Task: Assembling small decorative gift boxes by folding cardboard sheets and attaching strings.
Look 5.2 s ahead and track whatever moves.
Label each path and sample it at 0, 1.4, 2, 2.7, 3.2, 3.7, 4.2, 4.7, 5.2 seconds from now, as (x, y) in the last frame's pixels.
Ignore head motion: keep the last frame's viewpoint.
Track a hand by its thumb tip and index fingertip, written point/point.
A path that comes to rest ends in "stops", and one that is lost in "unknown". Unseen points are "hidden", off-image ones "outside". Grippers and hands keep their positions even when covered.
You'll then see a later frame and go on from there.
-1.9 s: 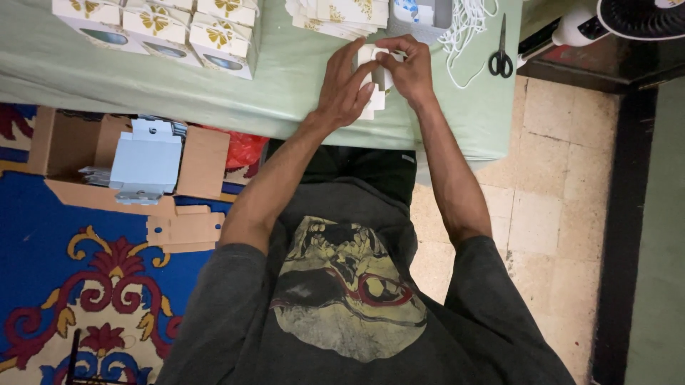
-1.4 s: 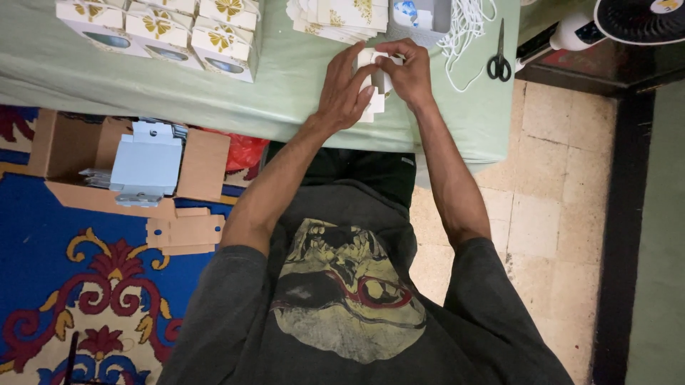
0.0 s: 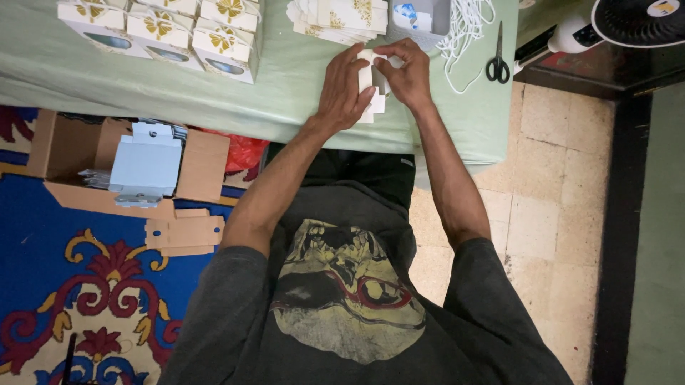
right hand: (375, 58)/(373, 49) (372, 62)/(373, 50) (371, 63)/(373, 51) (376, 65)/(371, 55) (375, 66)/(372, 60) (376, 66)/(374, 62) (374, 67)/(374, 61) (375, 68)/(376, 65) (376, 66)/(378, 52)

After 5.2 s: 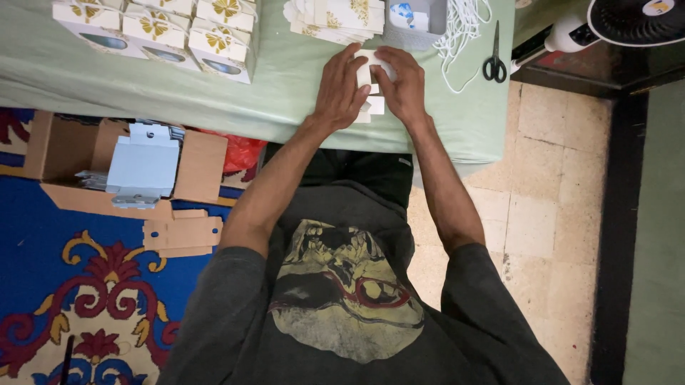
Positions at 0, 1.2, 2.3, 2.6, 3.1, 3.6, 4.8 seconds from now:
left hand: (366, 86)/(367, 60) (363, 85)/(371, 59) (366, 89)/(371, 58) (367, 89)/(372, 58) (376, 100)/(377, 61) (378, 104)/(378, 74) (377, 102)/(375, 73)
right hand: (374, 66)/(376, 52) (395, 104)/(381, 82) (380, 86)/(383, 89) (378, 79)/(383, 83) (377, 77)/(380, 83) stops

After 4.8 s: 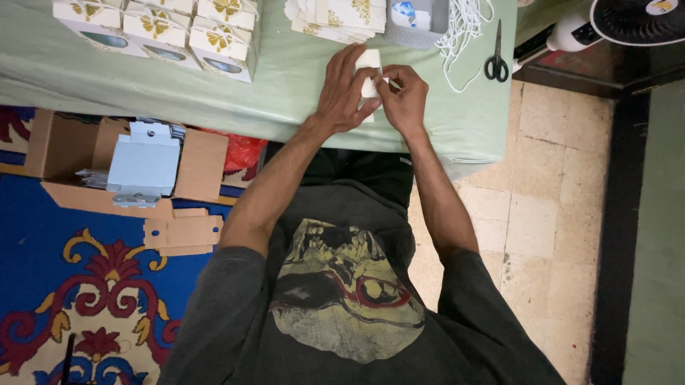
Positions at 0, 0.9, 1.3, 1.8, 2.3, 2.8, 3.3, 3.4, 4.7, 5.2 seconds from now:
left hand: (378, 101)/(376, 72) (377, 99)/(378, 70) (377, 98)/(377, 71) (379, 97)/(376, 71) (377, 98)/(375, 73) (379, 96)/(375, 74) (376, 93)/(377, 73) (377, 93)/(377, 74) (382, 94)/(369, 56) (382, 95)/(369, 58)
right hand: (378, 78)/(379, 78) (382, 77)/(377, 72) (381, 78)/(375, 72) (381, 80)/(375, 69) (390, 77)/(385, 66) (387, 79)/(385, 63) (384, 80)/(382, 63) (384, 80)/(381, 64) (377, 70)/(372, 79) (386, 67)/(378, 53)

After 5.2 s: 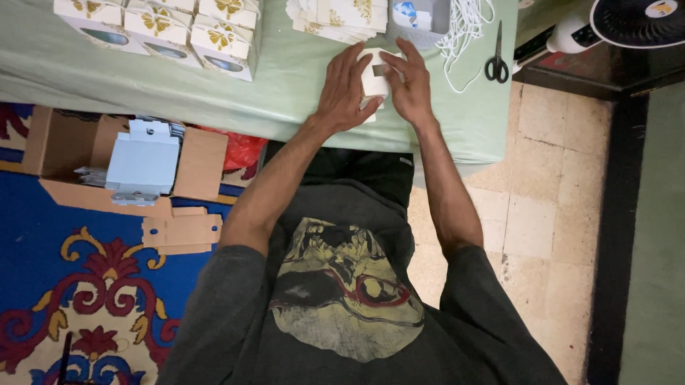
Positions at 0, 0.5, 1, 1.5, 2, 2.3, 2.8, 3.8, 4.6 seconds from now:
right hand: (387, 67)/(379, 52) (385, 68)/(380, 53) (389, 75)/(387, 60) (383, 75)/(384, 62) (390, 71)/(381, 66) (387, 74)/(379, 71) (401, 65)/(392, 44) (370, 69)/(368, 51) (370, 73)/(367, 53)

